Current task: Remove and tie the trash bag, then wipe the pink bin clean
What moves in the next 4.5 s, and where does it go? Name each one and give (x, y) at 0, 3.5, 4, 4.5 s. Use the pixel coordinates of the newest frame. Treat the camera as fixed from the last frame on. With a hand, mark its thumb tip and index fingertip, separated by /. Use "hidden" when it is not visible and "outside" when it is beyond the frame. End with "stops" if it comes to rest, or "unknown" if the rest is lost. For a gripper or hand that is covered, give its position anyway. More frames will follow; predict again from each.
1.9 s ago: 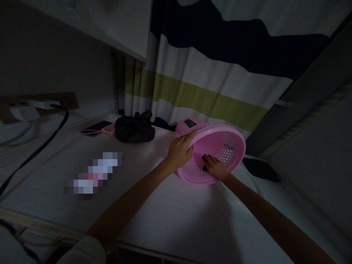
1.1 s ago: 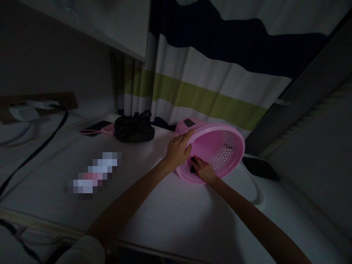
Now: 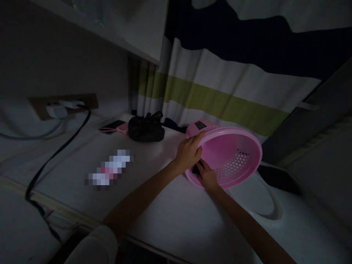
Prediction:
pink plastic bin: (222, 155) (213, 152) stops
dark wiping cloth: (197, 168) (211, 132) hidden hidden
left hand: (198, 147)/(205, 133) (186, 139)/(187, 133) stops
right hand: (200, 173)/(194, 160) (211, 118)/(208, 119) unknown

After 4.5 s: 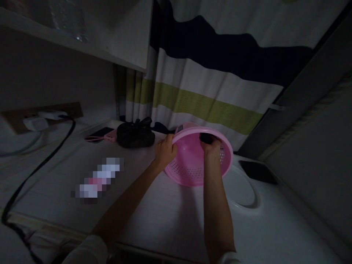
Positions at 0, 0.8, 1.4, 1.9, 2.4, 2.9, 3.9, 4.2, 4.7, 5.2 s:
dark wiping cloth: hidden (205, 136) (212, 146) (214, 147) (214, 150) (215, 153) (217, 159) (216, 159) (209, 165) (199, 171)
left hand: (173, 144)/(174, 138) (172, 144)/(173, 139) (175, 145)/(176, 139) (175, 145)/(176, 139) (175, 145)/(177, 139) (175, 146)/(177, 138) (176, 145)/(179, 138) stops

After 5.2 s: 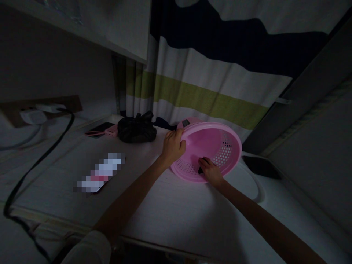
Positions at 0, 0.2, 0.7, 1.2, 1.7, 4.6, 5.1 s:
pink plastic bin: (205, 150) (206, 151) (206, 150) (206, 149) (205, 149) (197, 152) (186, 151)
dark wiping cloth: (202, 166) (197, 167) (180, 166) (188, 151) (196, 135) (170, 157) (170, 160)
left hand: (181, 140)/(185, 133) (181, 140)/(185, 134) (181, 140)/(185, 132) (181, 140)/(185, 132) (183, 138)/(184, 130) (171, 180)/(169, 160) (162, 136)/(157, 121)
right hand: (202, 168)/(197, 162) (197, 170)/(191, 163) (183, 171)/(176, 157) (174, 148)/(173, 144) (196, 133)/(201, 126) (167, 158)/(169, 153) (166, 163)/(168, 160)

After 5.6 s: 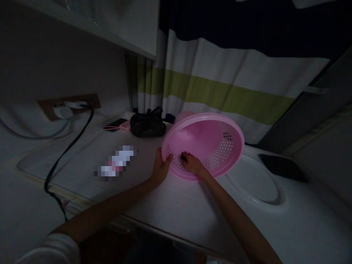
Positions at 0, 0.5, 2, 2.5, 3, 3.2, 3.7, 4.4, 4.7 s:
pink plastic bin: (202, 146) (201, 145) (205, 148) (203, 146) (207, 143) (207, 143) (193, 143) (199, 144) (195, 143)
dark wiping cloth: (184, 157) (186, 155) (189, 152) (190, 152) (191, 151) (192, 151) (188, 149) (191, 150) (192, 150)
left hand: (172, 155)/(167, 150) (174, 134)/(179, 126) (177, 142)/(170, 124) (172, 131)/(176, 124) (183, 135)/(178, 122) (204, 131)/(200, 115) (164, 134)/(163, 131) (198, 125)/(197, 112) (175, 121)/(175, 115)
right hand: (180, 159)/(181, 155) (184, 158)/(185, 155) (181, 154)/(186, 148) (182, 154)/(187, 148) (184, 151)/(188, 147) (184, 151)/(188, 147) (180, 149)/(185, 145) (183, 150)/(188, 146) (183, 151)/(188, 146)

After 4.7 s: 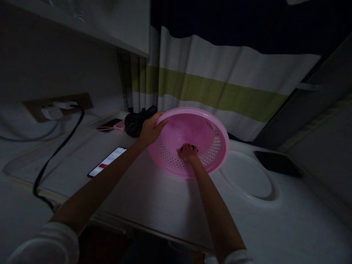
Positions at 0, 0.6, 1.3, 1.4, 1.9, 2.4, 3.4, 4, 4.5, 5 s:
pink plastic bin: (189, 142) (195, 144) (188, 141) (187, 141) (189, 140) (196, 139) (192, 143) (193, 141) (199, 143) (194, 141)
dark wiping cloth: (188, 148) (190, 149) (188, 148) (188, 148) (185, 148) (188, 148) (190, 151) (186, 145) (190, 141) (189, 141)
left hand: (167, 119)/(168, 114) (162, 145)/(157, 137) (166, 119)/(170, 109) (164, 119)/(167, 109) (157, 145)/(153, 137) (185, 133)/(180, 112) (160, 131)/(161, 133) (166, 152)/(163, 147) (171, 154)/(167, 149) (178, 123)/(176, 110)
right hand: (178, 149)/(184, 145) (182, 150)/(188, 145) (180, 150)/(185, 145) (179, 149)/(185, 145) (178, 149)/(184, 144) (180, 149)/(185, 144) (180, 150)/(186, 146) (178, 143)/(184, 141) (182, 139)/(186, 139) (182, 141)/(187, 140)

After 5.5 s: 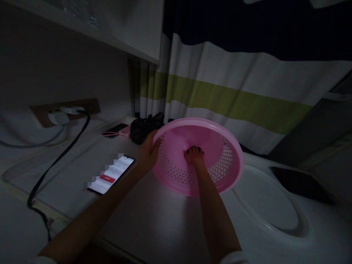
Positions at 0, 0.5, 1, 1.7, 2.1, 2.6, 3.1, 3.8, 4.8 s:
pink plastic bin: (197, 155) (195, 155) (197, 158) (195, 157) (196, 156) (205, 159) (195, 157) stops
left hand: (160, 139)/(159, 131) (156, 154)/(155, 146) (197, 128)/(197, 123) (171, 131)/(169, 133) (157, 146)/(158, 147) (167, 147)/(160, 135) (187, 127)/(187, 120) (158, 143)/(159, 143) (183, 126)/(179, 127)

